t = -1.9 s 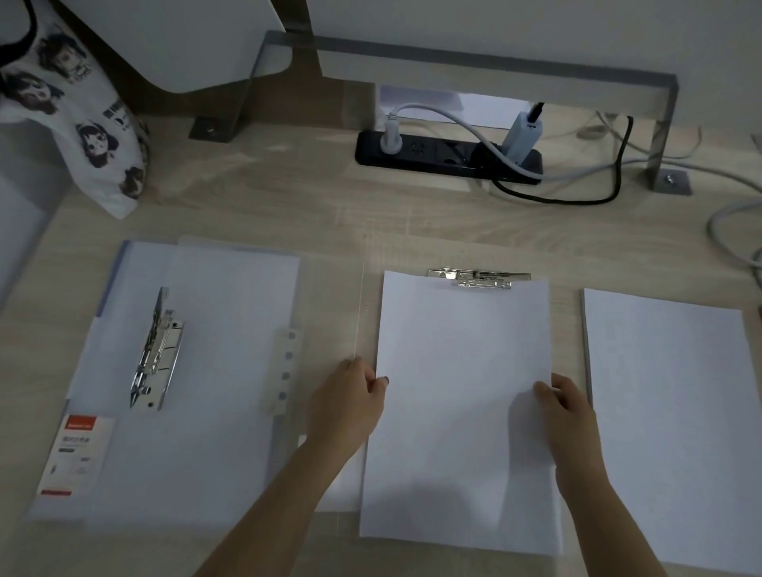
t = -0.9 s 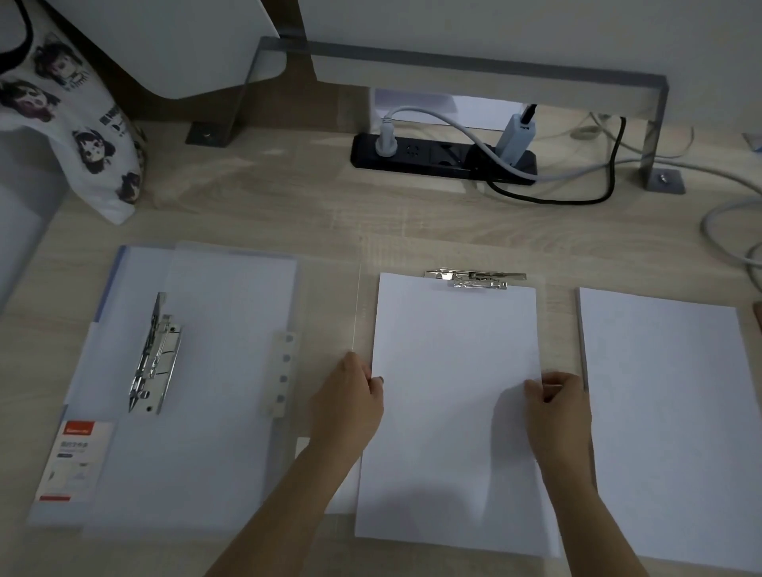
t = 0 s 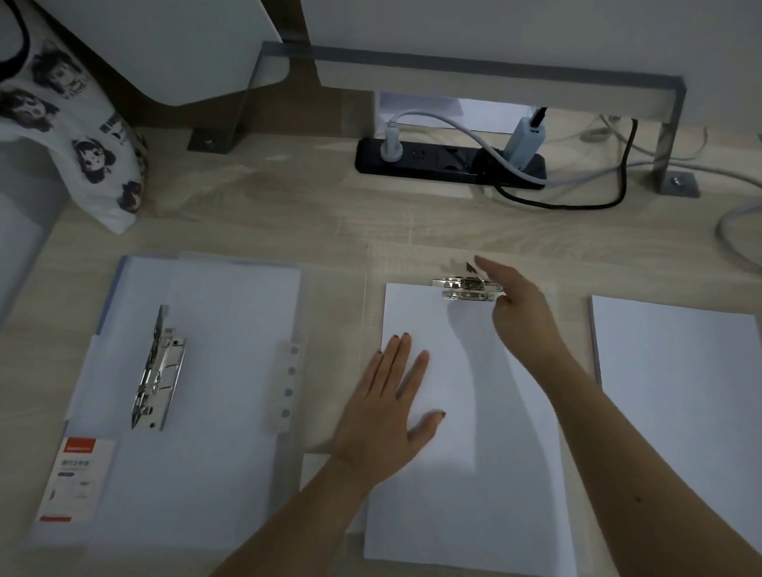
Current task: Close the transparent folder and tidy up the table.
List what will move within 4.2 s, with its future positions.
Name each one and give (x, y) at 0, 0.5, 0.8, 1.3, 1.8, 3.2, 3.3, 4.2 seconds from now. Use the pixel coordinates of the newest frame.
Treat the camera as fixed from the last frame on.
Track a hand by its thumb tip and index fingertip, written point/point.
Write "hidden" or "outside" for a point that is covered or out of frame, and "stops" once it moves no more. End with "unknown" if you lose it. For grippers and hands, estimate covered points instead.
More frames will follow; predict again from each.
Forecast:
transparent clip folder: (331, 414) (331, 414) (331, 414) (331, 414) (331, 414) (331, 414) (331, 414) (366, 428)
stack of white paper: (691, 422) (691, 422) (691, 422) (691, 422) (692, 436) (379, 416) (336, 424) (259, 387)
left hand: (437, 405)/(420, 349) (437, 403)/(418, 348) (438, 403)/(418, 348) (487, 407)/(469, 361) (639, 463)/(591, 408) (285, 408)/(290, 383) (207, 406)/(212, 391) (143, 335)/(163, 325)
right hand: (509, 306)/(478, 256) (461, 310)/(446, 259) (457, 311)/(442, 259) (656, 378)/(649, 359) outside (458, 420)/(439, 381) (406, 419)/(390, 385) (310, 392)/(303, 370)

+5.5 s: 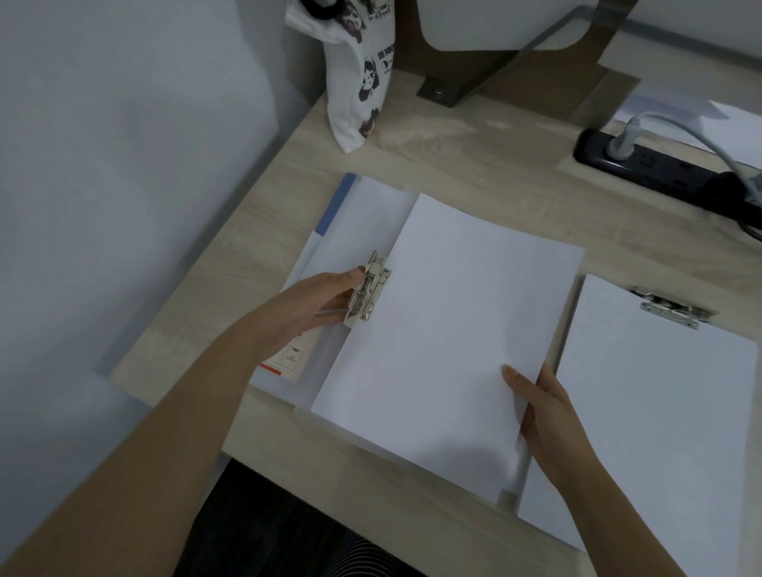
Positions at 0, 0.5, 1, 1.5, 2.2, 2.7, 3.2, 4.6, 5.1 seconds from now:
transparent clip folder: (536, 399) (535, 396) (535, 395) (535, 396) (534, 394) (529, 368) (605, 417) (390, 320) (396, 332)
stack of white paper: (450, 339) (447, 340) (447, 339) (449, 341) (445, 342) (509, 346) (725, 470) (396, 317) (403, 326)
transparent clip folder: (343, 244) (343, 244) (343, 244) (343, 244) (343, 244) (343, 244) (343, 244) (343, 244) (413, 317)
left hand: (366, 275)/(373, 287) (365, 272)/(360, 303) (358, 280)/(356, 299) (363, 276)/(353, 299) (356, 311)/(367, 312) (462, 273)/(471, 308) (635, 406)/(629, 372) (327, 275)/(308, 280) (314, 271)/(322, 296)
right hand: (504, 369)/(500, 345) (502, 368)/(500, 345) (502, 369)/(502, 345) (504, 370)/(503, 347) (501, 365)/(506, 341) (517, 378)/(512, 349) outside (466, 352)/(471, 356) (484, 347)/(477, 350)

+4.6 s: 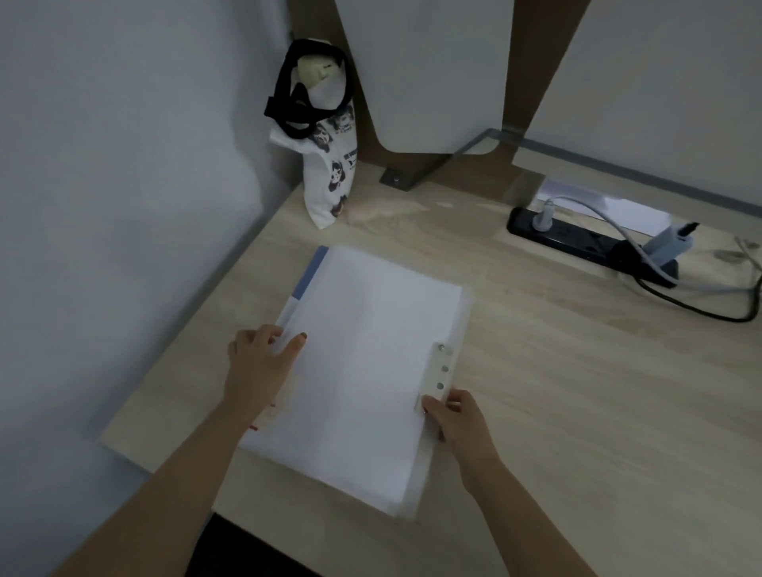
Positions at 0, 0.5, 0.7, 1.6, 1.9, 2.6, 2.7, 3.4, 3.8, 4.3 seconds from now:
transparent clip folder: (363, 371) (367, 377) (398, 383) (420, 296) (419, 293) (563, 265) (539, 271) hidden hidden hidden
stack of white paper: (361, 369) (367, 377) (400, 383) hidden hidden hidden hidden hidden hidden hidden
transparent clip folder: (357, 375) (361, 380) (388, 384) hidden hidden (569, 285) (542, 300) hidden hidden hidden
blue folder: (310, 274) (309, 281) (309, 323) (476, 389) (480, 395) (523, 350) (502, 362) (413, 318) (394, 284) (400, 273)
left hand: (301, 334)/(285, 338) (291, 331)/(298, 352) (308, 344)/(307, 361) (419, 341)/(417, 350) (427, 367)/(396, 348) (441, 343)/(407, 290) (414, 363)/(403, 307) (373, 272)/(364, 277) (359, 241)/(341, 238) (367, 232)/(349, 240)
right hand: (421, 397)/(428, 401) (435, 392)/(432, 395) (461, 392)/(466, 389) (593, 403)/(547, 410) (522, 418)/(515, 415) (556, 391)/(575, 344) (546, 387)/(569, 335) (459, 314)/(458, 314) (433, 273)/(443, 298) (450, 262)/(472, 297)

